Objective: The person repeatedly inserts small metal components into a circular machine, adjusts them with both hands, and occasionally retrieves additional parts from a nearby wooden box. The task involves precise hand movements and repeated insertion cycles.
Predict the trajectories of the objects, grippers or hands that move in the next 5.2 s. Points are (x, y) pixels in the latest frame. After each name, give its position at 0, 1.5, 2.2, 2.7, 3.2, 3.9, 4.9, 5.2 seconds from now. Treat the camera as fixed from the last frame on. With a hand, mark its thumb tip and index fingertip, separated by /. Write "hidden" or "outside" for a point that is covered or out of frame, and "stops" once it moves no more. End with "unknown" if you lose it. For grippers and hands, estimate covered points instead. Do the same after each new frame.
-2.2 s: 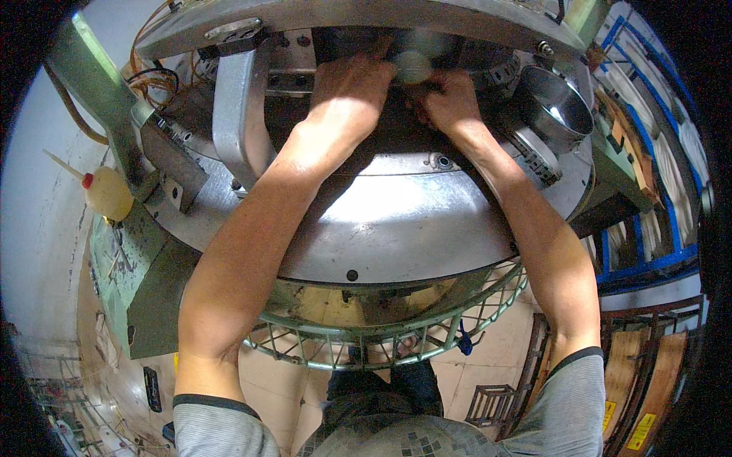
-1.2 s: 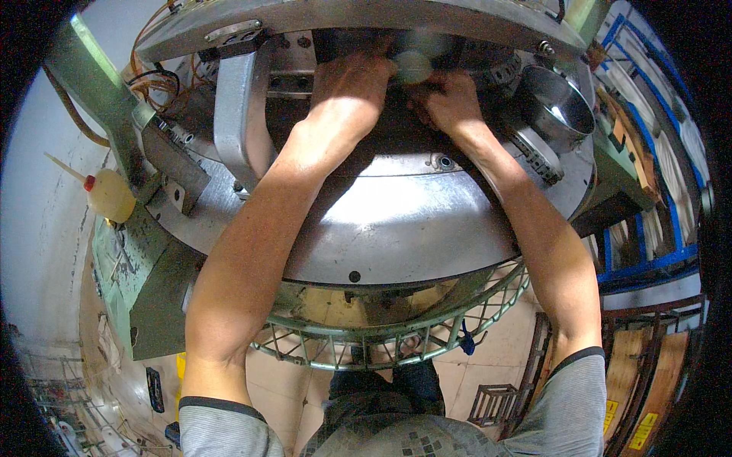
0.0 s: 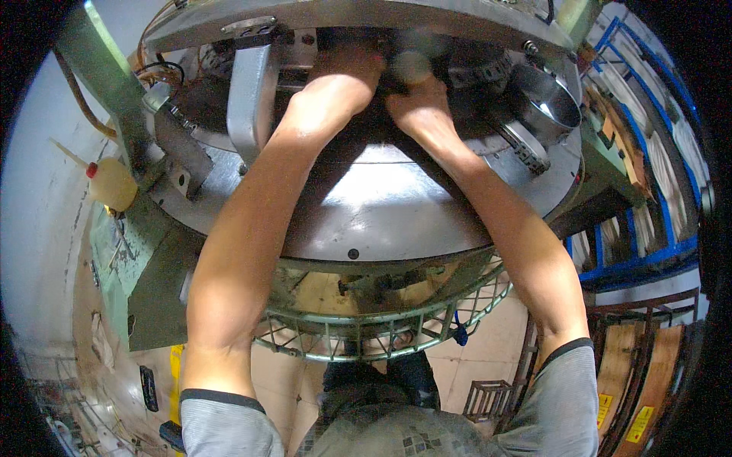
bunch of thin metal knitting needles: hidden (369, 97) (380, 76) (378, 73) (382, 78) (398, 88) hidden hidden
left hand: (374, 54)/(379, 39) (381, 58)/(372, 49) (357, 37)/(358, 25) (382, 57)/(372, 44) (385, 65)/(376, 50) (393, 64)/(383, 51) (382, 66)/(378, 65) (385, 70)/(378, 65)
right hand: (383, 89)/(392, 84) (398, 46)/(384, 41) (385, 89)/(390, 85) (410, 101)/(403, 97) (389, 106)/(394, 99) (399, 107)/(400, 111) (416, 84)/(409, 82) (418, 83)/(410, 79)

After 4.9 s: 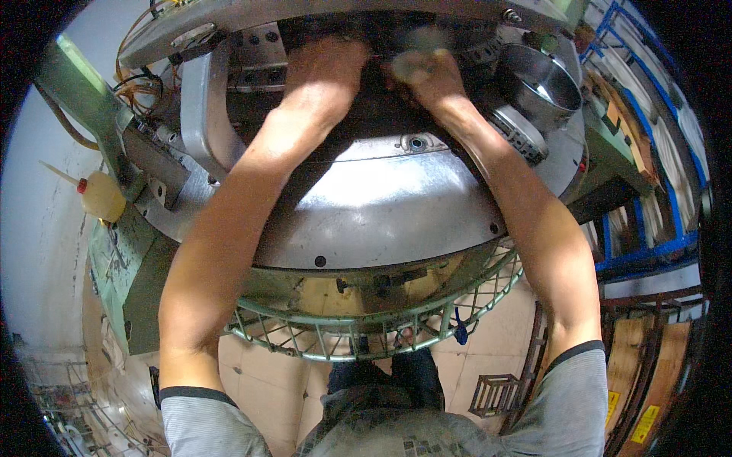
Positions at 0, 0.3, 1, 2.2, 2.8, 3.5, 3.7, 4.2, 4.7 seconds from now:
bunch of thin metal knitting needles: hidden hidden hidden (340, 54) (362, 80) (363, 92) (351, 88) hidden hidden
small set of thin metal needles: hidden hidden hidden hidden hidden (402, 92) (399, 76) hidden hidden
left hand: (356, 56)/(354, 55) (360, 60)/(353, 55) (353, 62)/(355, 57) (343, 49)/(343, 36) (357, 37)/(350, 25) (361, 45)/(355, 38) (370, 56)/(363, 51) (348, 57)/(352, 56) (353, 58)/(354, 55)
right hand: (399, 73)/(393, 71) (401, 70)/(392, 67) (402, 73)/(395, 71) (381, 68)/(382, 71) (374, 93)/(379, 93) (381, 62)/(384, 63) (392, 50)/(391, 43) (399, 52)/(388, 43) (391, 45)/(383, 38)

